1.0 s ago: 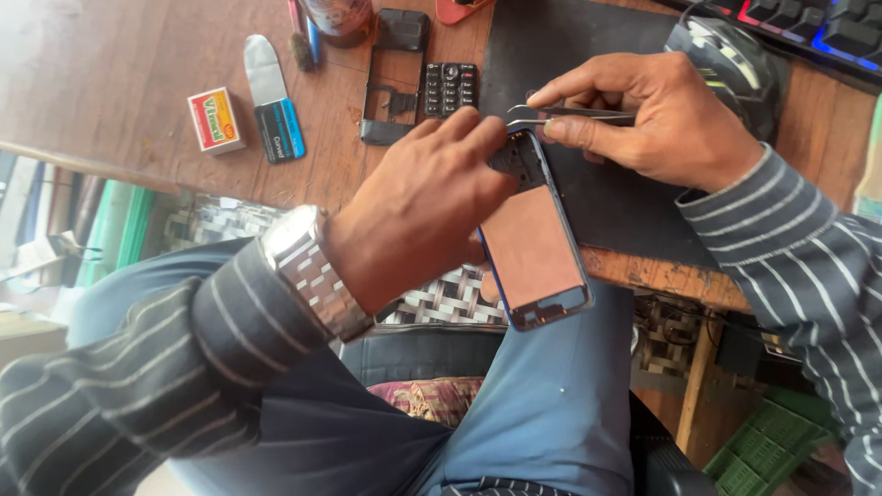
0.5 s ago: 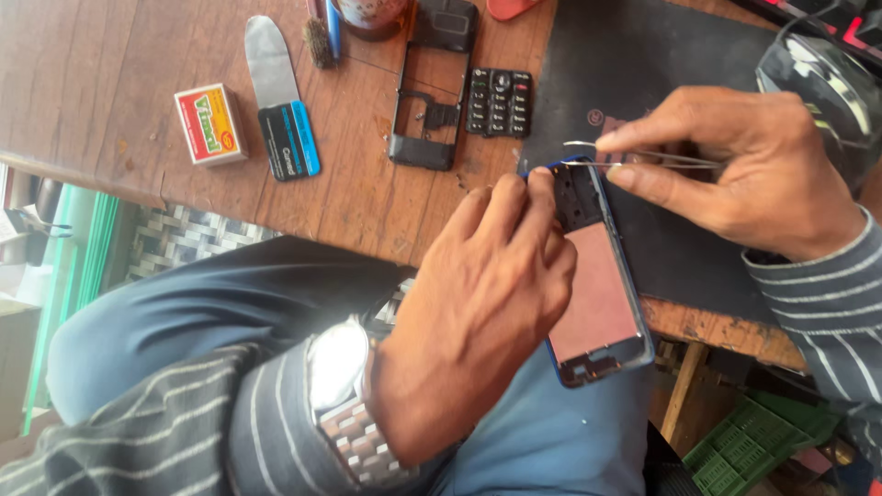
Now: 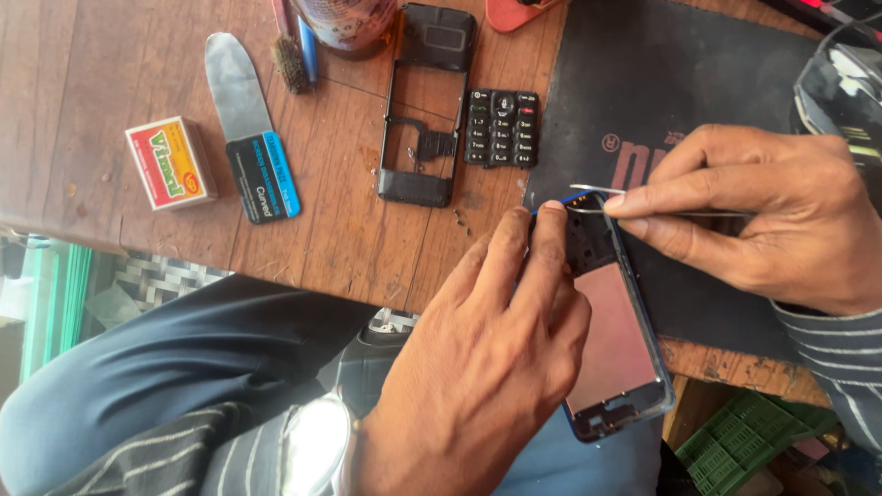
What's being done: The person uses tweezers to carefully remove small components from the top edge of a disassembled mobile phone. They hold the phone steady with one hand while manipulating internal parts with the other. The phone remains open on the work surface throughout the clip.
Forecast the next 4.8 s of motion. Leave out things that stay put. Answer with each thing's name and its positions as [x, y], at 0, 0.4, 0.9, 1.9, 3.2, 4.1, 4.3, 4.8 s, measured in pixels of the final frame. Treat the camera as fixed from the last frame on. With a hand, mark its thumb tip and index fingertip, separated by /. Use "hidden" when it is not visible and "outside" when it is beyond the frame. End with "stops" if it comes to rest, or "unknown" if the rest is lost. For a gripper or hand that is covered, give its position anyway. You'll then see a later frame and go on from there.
left hand: [551, 333]/[550, 278] [557, 325]/[547, 275] [560, 312]/[552, 270] [562, 321]/[554, 276] stops
right hand: [638, 220]/[625, 193] [644, 231]/[623, 216] [645, 232]/[621, 217] [645, 231]/[620, 216] [638, 221]/[619, 206] stops

